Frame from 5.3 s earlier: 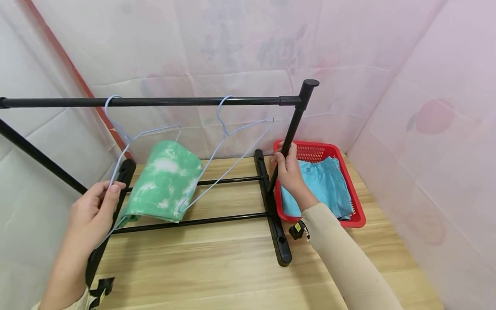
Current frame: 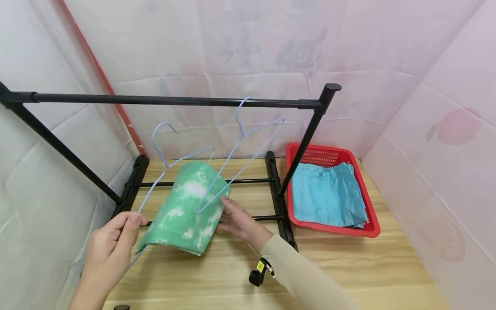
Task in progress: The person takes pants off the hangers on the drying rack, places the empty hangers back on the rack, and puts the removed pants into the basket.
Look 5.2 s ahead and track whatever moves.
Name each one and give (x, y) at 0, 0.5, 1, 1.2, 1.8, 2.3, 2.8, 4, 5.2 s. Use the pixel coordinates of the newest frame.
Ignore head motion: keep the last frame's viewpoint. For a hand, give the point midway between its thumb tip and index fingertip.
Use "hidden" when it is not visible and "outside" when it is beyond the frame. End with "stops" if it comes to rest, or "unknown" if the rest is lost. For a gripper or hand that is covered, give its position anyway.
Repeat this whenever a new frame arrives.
green tie-dye pants: (188, 208) (192, 210) (196, 211) (196, 213) (202, 211) (209, 209) (209, 208) (192, 199) (202, 194)
light blue wire hanger: (170, 179) (169, 180) (174, 181) (173, 182) (175, 182) (181, 181) (180, 181) (175, 172) (175, 181)
left hand: (144, 222) (144, 223) (148, 223) (147, 223) (150, 219) (157, 217) (156, 216) (159, 211) (161, 209)
right hand: (226, 198) (223, 198) (225, 197) (225, 197) (229, 193) (236, 189) (236, 187) (206, 215) (211, 201)

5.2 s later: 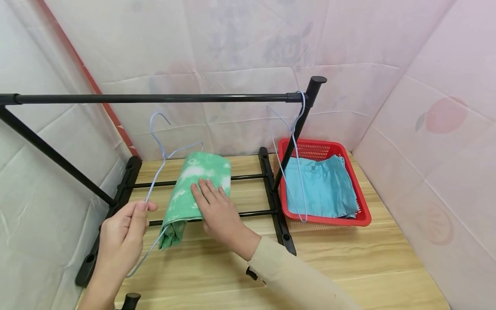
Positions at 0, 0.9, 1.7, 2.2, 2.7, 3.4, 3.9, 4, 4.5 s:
green tie-dye pants: (195, 191) (200, 180) (192, 171) (192, 170) (194, 172) (202, 170) (206, 172) (207, 172) (212, 173)
left hand: (154, 208) (151, 202) (152, 200) stops
right hand: (205, 199) (211, 184) (214, 168) (224, 159) (227, 155) (239, 154) (242, 153) (244, 153) (251, 150)

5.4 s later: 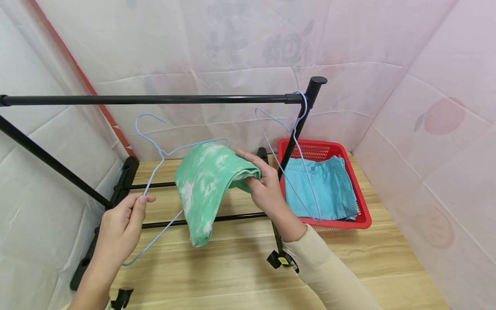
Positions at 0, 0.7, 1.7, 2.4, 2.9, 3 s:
green tie-dye pants: (211, 183) (211, 184) (222, 180) (231, 177) (241, 178) (240, 178)
left hand: (152, 200) (153, 200) (143, 198) (139, 198) stops
right hand: (246, 161) (247, 160) (260, 158) (275, 156) (286, 156) (286, 155)

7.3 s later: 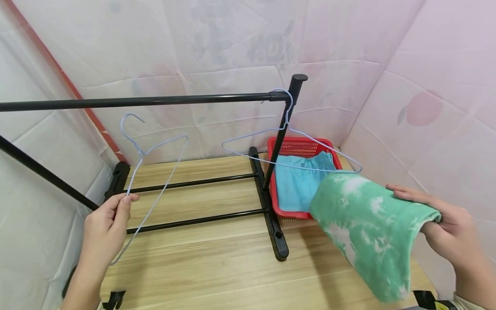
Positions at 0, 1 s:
green tie-dye pants: (370, 227) (368, 194)
right hand: (418, 206) (420, 171)

